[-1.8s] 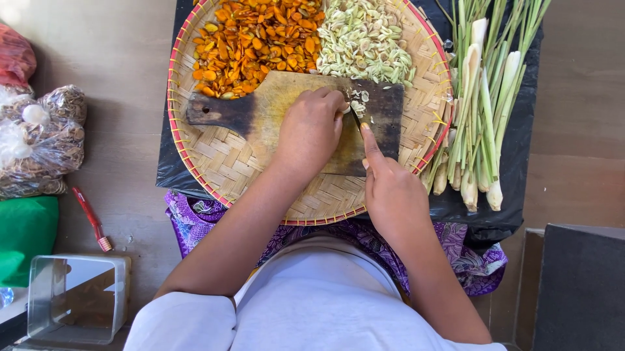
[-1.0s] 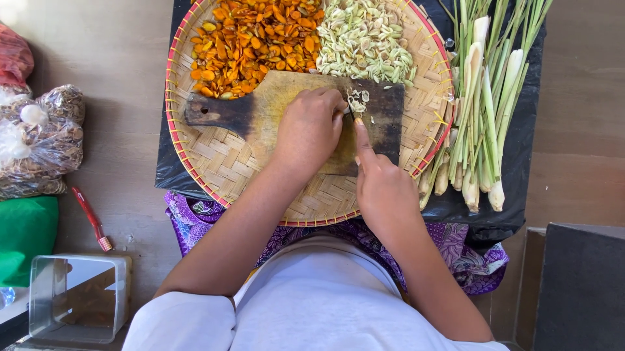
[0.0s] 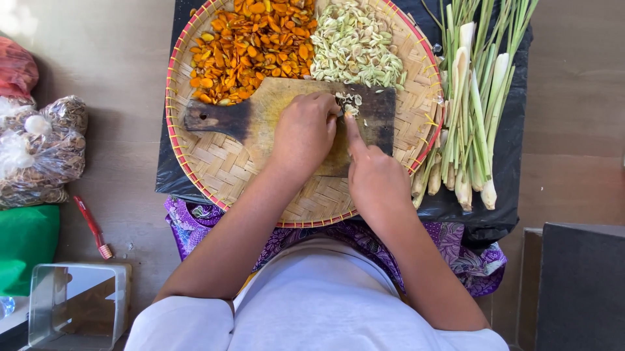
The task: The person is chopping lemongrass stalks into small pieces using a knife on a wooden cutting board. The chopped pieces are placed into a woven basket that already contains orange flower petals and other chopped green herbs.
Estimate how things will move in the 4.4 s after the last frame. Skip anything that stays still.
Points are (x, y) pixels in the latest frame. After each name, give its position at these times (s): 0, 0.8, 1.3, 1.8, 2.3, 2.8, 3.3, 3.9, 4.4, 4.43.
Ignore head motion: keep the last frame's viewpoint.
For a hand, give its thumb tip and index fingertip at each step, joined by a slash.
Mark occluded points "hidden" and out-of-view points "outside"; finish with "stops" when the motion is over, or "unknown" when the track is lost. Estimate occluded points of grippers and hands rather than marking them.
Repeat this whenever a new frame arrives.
right hand: (358, 156)/(351, 117) (359, 161)/(350, 117) (363, 175)/(355, 133) (366, 171)/(355, 127) (352, 150)/(347, 110) (361, 168)/(352, 123) (359, 172)/(353, 133) (352, 154)/(346, 111) (359, 173)/(350, 129) (359, 172)/(350, 128)

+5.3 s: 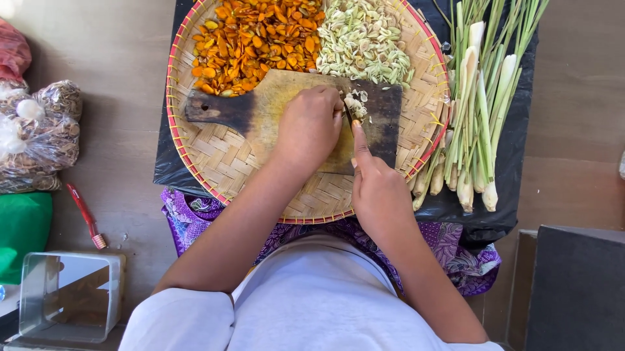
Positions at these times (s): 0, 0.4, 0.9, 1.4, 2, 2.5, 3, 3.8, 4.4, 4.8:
small knife with a wooden handle: (359, 137) (357, 134) (356, 134) (365, 153) (372, 163) stops
short white piece of lemongrass stalk: (342, 108) (340, 109) (337, 109) (335, 109) (332, 113) stops
handful of thin lemongrass slices: (355, 103) (355, 103) (355, 103) (355, 103) (356, 100) (366, 50) (371, 29) (370, 32) (376, 23) (375, 19)
left hand: (332, 106)/(333, 114) (332, 106)/(331, 111) (329, 108)/(331, 114) (346, 118)/(333, 97) (344, 108)/(345, 84) (348, 48)/(356, 48) (351, 34)/(358, 32) (363, 48)/(363, 26) (363, 34)/(357, 38) (364, 21)/(358, 34)
right hand: (362, 169)/(354, 122) (360, 163)/(355, 121) (358, 159)/(353, 115) (377, 182)/(359, 140) (363, 127)/(372, 91) (388, 62)/(375, 48) (392, 48)/(373, 21) (379, 36)/(377, 24) (384, 15)/(381, 13) (383, 23)/(379, 10)

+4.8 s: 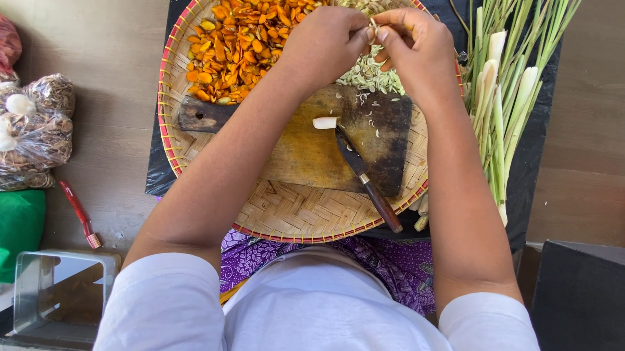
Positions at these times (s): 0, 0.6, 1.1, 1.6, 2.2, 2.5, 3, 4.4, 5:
handful of thin lemongrass slices: (373, 30) (377, 21) (372, 30) (375, 35) (370, 35) (370, 40) (375, 45) (372, 51) (371, 43)
left hand: (362, 31)/(357, 44) (353, 30)/(340, 34) (355, 28)/(355, 24) (338, 17)/(346, 15) (345, 14)/(341, 20) (340, 40)/(352, 28) (355, 44)/(357, 23) (336, 68)/(348, 48) (347, 44)/(358, 25)
right hand: (382, 34)/(378, 21) (404, 25)/(398, 8) (379, 34)/(379, 22) (401, 38)/(394, 24) (391, 41)/(381, 20) (382, 61)/(379, 24) (409, 65)/(400, 20) (393, 74)/(389, 54) (386, 52)/(380, 24)

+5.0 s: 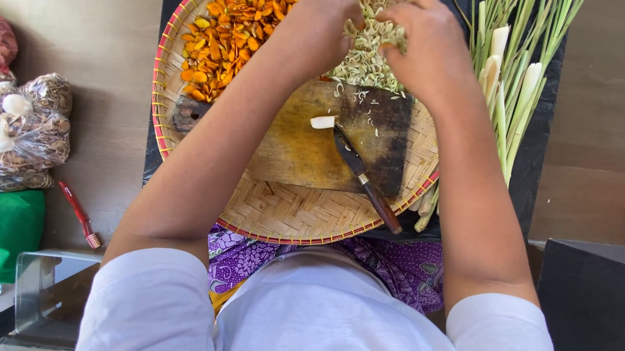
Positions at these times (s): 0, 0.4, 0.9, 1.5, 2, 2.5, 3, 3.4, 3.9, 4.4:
small knife with a wooden handle: (362, 177) (362, 177) (362, 177) (362, 177) (362, 177) (362, 177) (362, 177) (362, 177) (341, 167) (356, 94)
short white piece of lemongrass stalk: (322, 122) (322, 122) (322, 122) (322, 122) (322, 122) (322, 122) (322, 122) (318, 110) (297, 90) (317, 114)
handful of thin lemongrass slices: (369, 41) (362, 39) (364, 39) (364, 38) (373, 45) (373, 58) hidden hidden hidden hidden
left hand: (345, 42)/(356, 24) (338, 26)/(346, 5) (346, 3)/(344, 8) (331, 27)/outside (338, 30)/(355, 2) (335, 47)/(354, 45) (334, 75)/(326, 82) (314, 112)/(316, 101) (298, 99)/(300, 86) (318, 120)/(319, 105)
right hand: (384, 50)/(378, 22) (383, 48)/(377, 31) (394, 39)/(383, 19) (405, 52)/(387, 15) (411, 52)/(392, 25) (417, 69)/(390, 55) (388, 131)/(375, 129) (356, 99)/(337, 97) (349, 186)/(352, 149) (361, 99)/(364, 67)

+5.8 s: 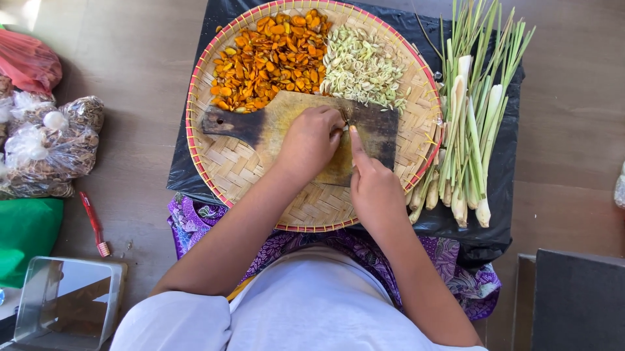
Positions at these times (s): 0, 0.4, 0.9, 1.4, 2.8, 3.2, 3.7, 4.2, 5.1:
small knife with a wooden handle: (356, 143) (361, 153) (354, 131) (358, 145) (360, 151) (352, 132) (358, 147) stops
right hand: (360, 169)/(352, 129) (366, 177)/(357, 138) (359, 157)/(352, 122) (364, 176)/(356, 135) (366, 180)/(358, 140) (356, 158)/(351, 120) (362, 179)/(356, 137) (366, 176)/(356, 136) (362, 172)/(354, 134)

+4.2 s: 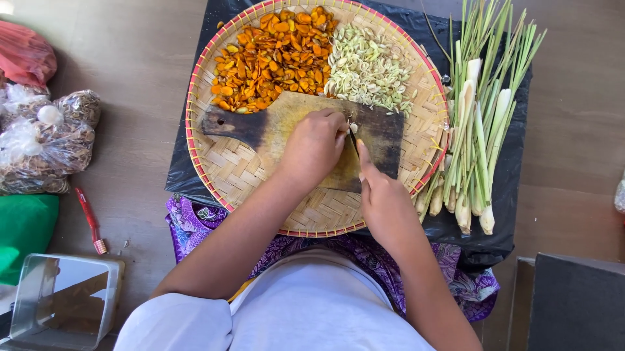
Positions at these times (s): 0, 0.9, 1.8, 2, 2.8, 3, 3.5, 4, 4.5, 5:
small knife with a wooden handle: (364, 154) (361, 153) (367, 154) (377, 147) (367, 155) (361, 144) (368, 155) (365, 156) (363, 143) (371, 153)
right hand: (369, 182)/(359, 140) (365, 177)/(357, 138) (372, 181)/(364, 139) (380, 175)/(371, 132) (370, 184)/(361, 140) (364, 170)/(359, 130) (371, 183)/(364, 140) (370, 184)/(363, 142) (365, 169)/(362, 128) (375, 183)/(366, 140)

